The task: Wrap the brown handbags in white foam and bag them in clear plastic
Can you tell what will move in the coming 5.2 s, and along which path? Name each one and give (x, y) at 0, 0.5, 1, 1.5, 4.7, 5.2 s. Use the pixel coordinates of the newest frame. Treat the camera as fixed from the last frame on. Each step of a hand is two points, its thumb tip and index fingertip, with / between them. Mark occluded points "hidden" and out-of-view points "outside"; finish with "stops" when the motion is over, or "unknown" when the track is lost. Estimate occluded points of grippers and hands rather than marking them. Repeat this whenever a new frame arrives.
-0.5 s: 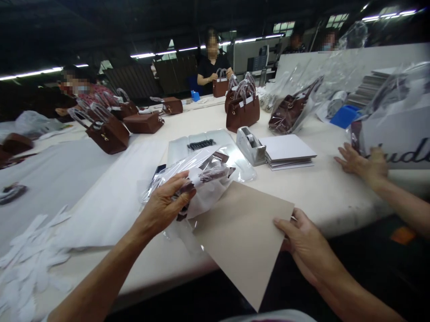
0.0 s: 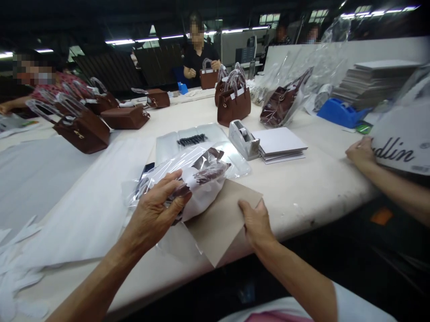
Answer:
brown handbag in clear plastic bag: (185, 186) (181, 181) (155, 163) (221, 211) hidden hidden
white foam sheet: (91, 206) (91, 206) (91, 206) (91, 206) (105, 191) (58, 207)
left hand: (190, 196)/(192, 183) (178, 179)/(181, 175) (106, 77)/(121, 94) (195, 203)/(193, 178) (90, 281)/(95, 263) (14, 214)/(15, 207)

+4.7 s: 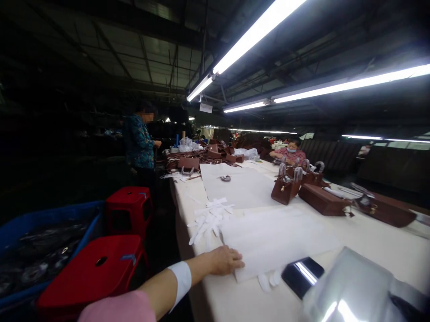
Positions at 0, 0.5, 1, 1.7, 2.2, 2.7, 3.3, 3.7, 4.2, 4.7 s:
brown handbag: hidden hidden hidden outside (287, 321) (287, 321) (287, 321) (287, 321) (287, 321) outside
white foam sheet: (282, 240) (278, 236) outside outside (351, 278) (357, 265) (418, 260) (383, 297) outside outside
left hand: (234, 274)/(242, 269) (274, 226)/(272, 220) outside outside (248, 311)/(246, 308) (275, 220)/(270, 216) (326, 239)/(322, 235) (289, 278)/(294, 275) (310, 312)/(314, 299) (324, 310)/(319, 304)

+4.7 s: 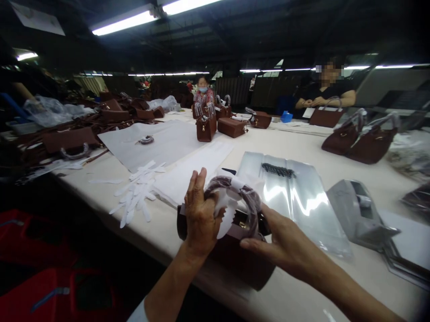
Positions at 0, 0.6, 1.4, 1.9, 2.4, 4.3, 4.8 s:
brown handbag: (228, 240) (224, 235) (233, 222) (243, 249) (242, 238) hidden hidden
white foam sheet: (222, 204) (223, 237) (247, 201) (257, 186) (281, 184) hidden hidden
left hand: (222, 201)/(220, 200) (203, 290)/(211, 278) unknown
right hand: (249, 238)/(248, 199) (248, 216)/(254, 208) (252, 194)/(256, 185) (269, 212)/(271, 212) (296, 315)/(290, 288) (415, 213)/(412, 213) (401, 224)/(400, 230)

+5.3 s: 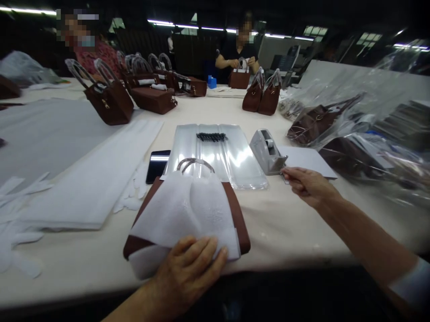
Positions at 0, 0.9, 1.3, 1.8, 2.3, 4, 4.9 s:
brown handbag: (188, 219) (188, 218) (189, 218) (188, 222) (195, 226) hidden hidden
piece of clear tape: (282, 174) (227, 264) (236, 265) hidden hidden hidden hidden
left hand: (209, 265)/(228, 254) (221, 272)/(225, 264) (218, 275)/(230, 263) (204, 294)/(214, 291) (138, 254)/(141, 249) unknown
right hand: (284, 169)/(284, 175) (223, 272)/(225, 260) (230, 265)/(249, 270) (150, 255)/(161, 198) (158, 236)/(155, 205) (265, 146)/(262, 143) (278, 168)/(280, 171)

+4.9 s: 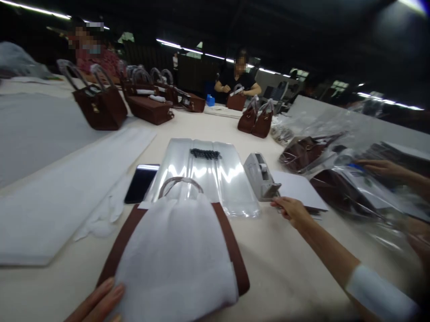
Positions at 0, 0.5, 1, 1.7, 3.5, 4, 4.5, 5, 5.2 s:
brown handbag: hidden (207, 237) (211, 235) (207, 238) (299, 216) stops
white foam sheet: hidden (199, 238) (204, 240) (200, 244) (307, 242) stops
piece of clear tape: (274, 203) outside outside hidden hidden hidden hidden hidden hidden
right hand: (276, 196)/(277, 200) outside outside outside (224, 225)/(219, 206) (204, 198)/(206, 189) (209, 194)/(208, 198) (216, 199)/(210, 193) (216, 204)/(213, 207)

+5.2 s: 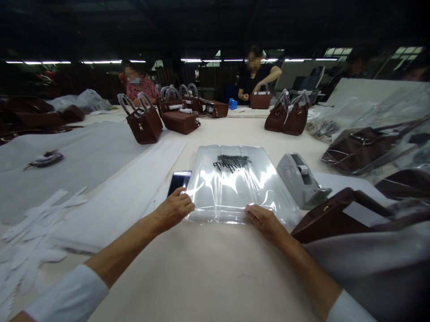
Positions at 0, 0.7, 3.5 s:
brown handbag: (356, 231) (356, 231) outside
white foam sheet: (376, 268) (376, 268) outside
clear plastic bag with logo: (234, 183) (231, 191) (223, 207)
left hand: (192, 206)/(190, 211) (221, 214)/(218, 217) (276, 220)/(257, 209)
right hand: (249, 213)/(245, 215) (239, 217)/(239, 214) outside

